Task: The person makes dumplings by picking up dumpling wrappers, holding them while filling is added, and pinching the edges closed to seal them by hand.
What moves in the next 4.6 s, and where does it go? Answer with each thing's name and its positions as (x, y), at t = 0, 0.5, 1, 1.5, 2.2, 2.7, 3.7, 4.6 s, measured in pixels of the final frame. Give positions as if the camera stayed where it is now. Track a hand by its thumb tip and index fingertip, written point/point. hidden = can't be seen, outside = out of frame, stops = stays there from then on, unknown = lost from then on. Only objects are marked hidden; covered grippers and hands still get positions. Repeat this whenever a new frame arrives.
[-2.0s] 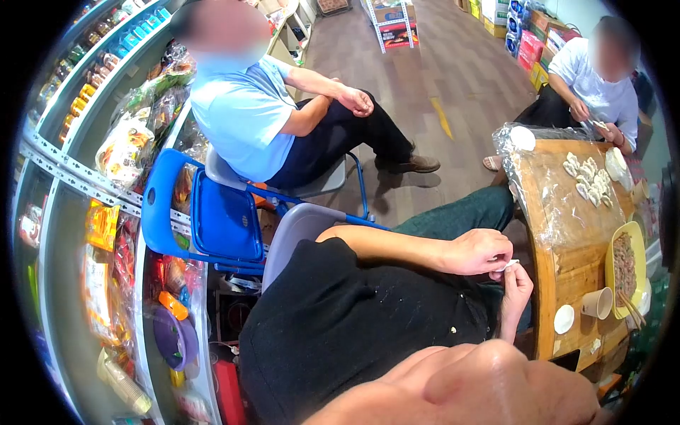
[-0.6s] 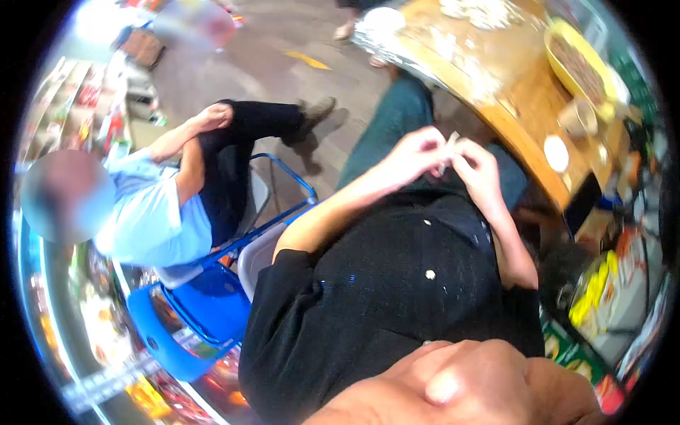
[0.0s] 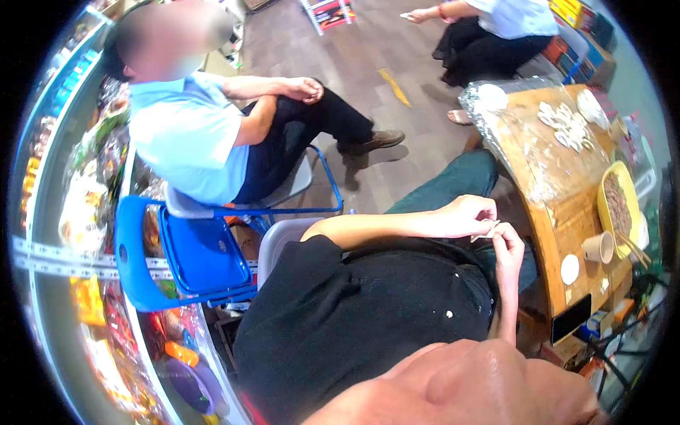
round white dumpling wrapper: (490, 229) (497, 231) (498, 209) (484, 195) (493, 210) (507, 244) (511, 257) (447, 154)
round white dumpling wrapper: hidden hidden (502, 217) (508, 230) (610, 310) (601, 280) stops
left hand: (490, 224)/(490, 222) (501, 223)/(499, 218) (494, 195)/(502, 202) (490, 179)/(495, 184) (497, 199)/(503, 210) (507, 240)/(513, 242) (487, 261)/(492, 257) (386, 83)/(389, 93)
right hand: (494, 234)/(494, 240) (505, 228)/(500, 237) (504, 219)/(500, 227) (526, 239)/(522, 238) (613, 318)/(617, 313) (616, 288)/(617, 282) (523, 240)/(513, 219) (454, 145)/(446, 136)

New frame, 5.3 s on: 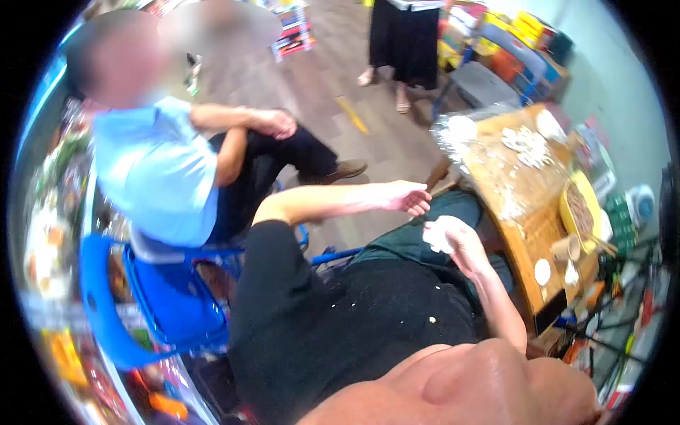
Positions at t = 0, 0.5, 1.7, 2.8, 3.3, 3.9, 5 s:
round white dumpling wrapper: (438, 236) (474, 229) (494, 247) (505, 248) (508, 248) (510, 244) (485, 209)
pair of wooden chopsticks: (602, 244) (602, 244) (612, 240) (596, 220) (597, 219) (598, 221) (538, 225)
left hand: (426, 186)/(431, 201) (474, 194)/(488, 218) (498, 242)/(498, 249) (508, 244)/(508, 249) (514, 237)/(511, 246) (516, 230)/(513, 240) (478, 176)/(493, 203)
right hand: (447, 228)/(435, 223) (481, 222)/(481, 213) (615, 234)/(613, 230) (598, 212)/(594, 210) (598, 211)/(594, 210) (598, 216)/(594, 213) (551, 231)/(547, 221)

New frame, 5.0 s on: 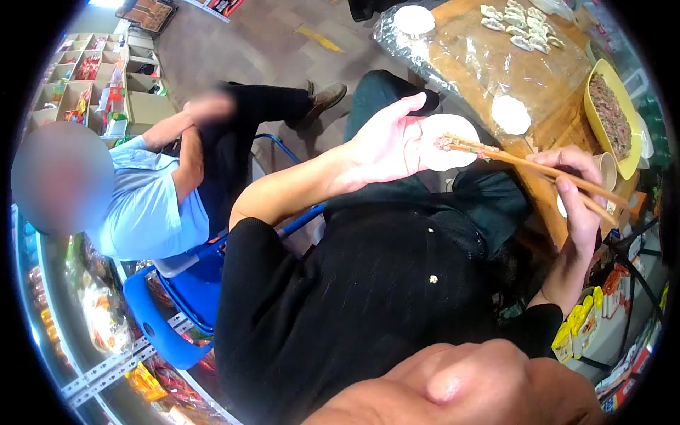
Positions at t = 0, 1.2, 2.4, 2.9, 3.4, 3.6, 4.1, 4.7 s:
round white dumpling wrapper: (448, 141) (464, 138) (503, 164) (531, 137) (516, 143) (510, 146) (501, 145) (499, 148)
pair of wooden chopsticks: (537, 170) (613, 184) (631, 137) (606, 183) (592, 183) (588, 178) (589, 180) (650, 189)
left hand: (422, 94)/(463, 127) (443, 96)/(476, 122) (491, 121)/(516, 149) (511, 87)/(540, 119) (502, 96)/(528, 120) (500, 106)/(521, 128) (488, 100)/(513, 134) (487, 110)/(511, 136)
right hand: (560, 183)/(553, 160) (620, 176)/(617, 158) (640, 137)/(636, 130) (625, 201)/(620, 189) (606, 195)/(600, 187) (604, 178)/(597, 165) (617, 182)/(610, 169) (661, 191)/(661, 180)

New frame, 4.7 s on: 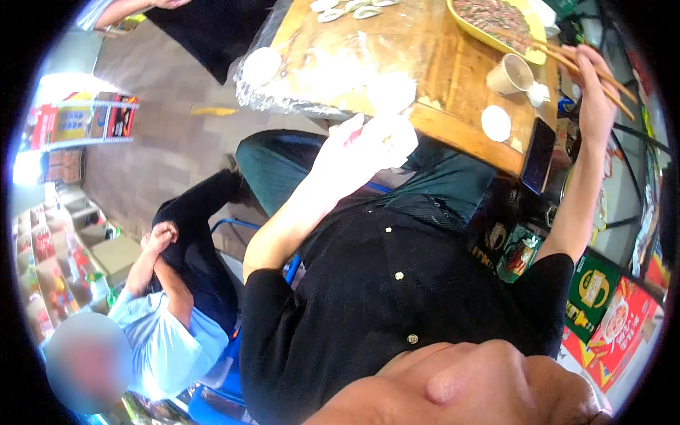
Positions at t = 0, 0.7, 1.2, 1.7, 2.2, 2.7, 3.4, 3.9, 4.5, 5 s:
round white dumpling wrapper: (389, 140) (409, 157) (421, 203) (400, 219) (415, 199) (453, 180) (446, 177) (449, 173) (459, 177) (466, 181)
pair of wooden chopsticks: (568, 64) (549, 46) stops
left hand: (355, 117)/(395, 119) (374, 131)/(414, 134) (418, 210)/(434, 187) (397, 236)/(409, 191) (412, 199)/(425, 154) (421, 138)/(436, 119) (438, 163)/(439, 157) (444, 161)/(441, 157) (453, 163)/(455, 158) (461, 165)/(459, 165)
right hand: (582, 58)/(576, 45) (557, 99)/(558, 84) (440, 159)/(393, 159) (420, 184)/(373, 191) (448, 158)/(399, 168) (479, 175)/(444, 148) (461, 172)/(438, 154) (465, 168)/(444, 160) (473, 176)/(454, 164) (479, 177)/(460, 167)

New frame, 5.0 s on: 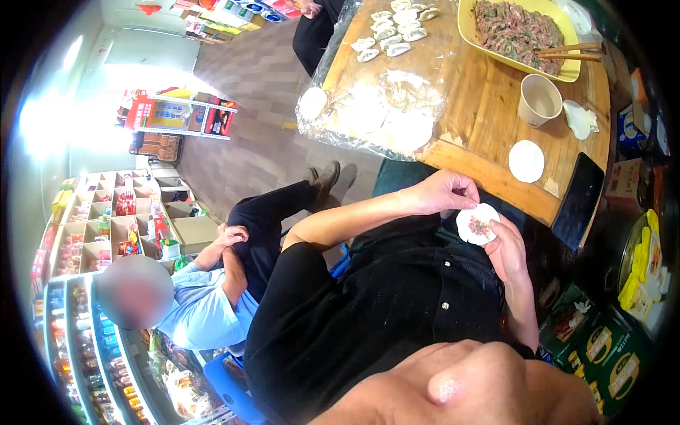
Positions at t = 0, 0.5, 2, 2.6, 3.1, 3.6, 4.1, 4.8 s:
round white dumpling wrapper: (478, 224) (484, 225) (499, 209) (516, 202) (528, 204) (525, 198) (522, 196) (509, 201)
left hand: (474, 207)/(474, 207) (480, 194)/(482, 186) (466, 219)/(489, 189) (542, 133)/(542, 106) (542, 143)/(545, 116) (486, 229)/(506, 203) (505, 243)/(526, 207) (492, 222)/(516, 248)
right hand: (493, 221)/(476, 209) (499, 225)/(485, 206) (543, 203)/(504, 186) (563, 200)/(520, 176) (574, 213)/(537, 182) (570, 206)/(534, 176) (559, 200)/(528, 172) (553, 205)/(519, 181)

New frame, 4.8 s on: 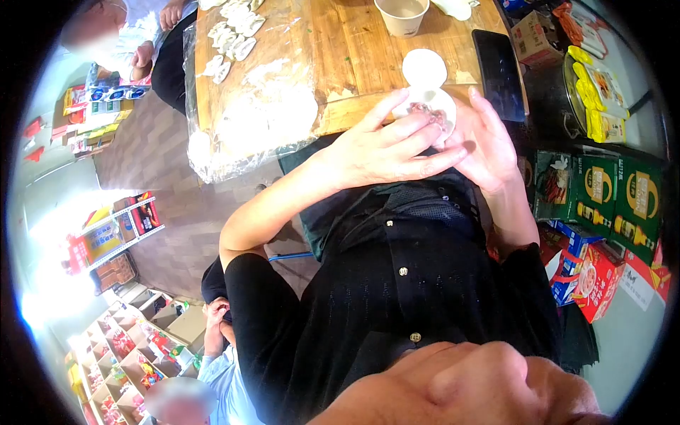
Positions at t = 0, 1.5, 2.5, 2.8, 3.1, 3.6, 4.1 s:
round white dumpling wrapper: (427, 115) (411, 128) (383, 152) (365, 158) (349, 161) (332, 152) (325, 162)
left hand: (424, 146)/(465, 155) (414, 153)/(362, 82) (384, 154)/(348, 104) (372, 160)/(328, 113) (356, 164)/(359, 150) (335, 161)/(339, 146) (330, 162)/(336, 149)
right hand: (475, 90)/(425, 89) (440, 129)/(412, 112) (397, 149)/(392, 140) (384, 154)/(378, 145) (359, 165)/(351, 151) (354, 150)/(349, 107) (345, 157)/(336, 117)

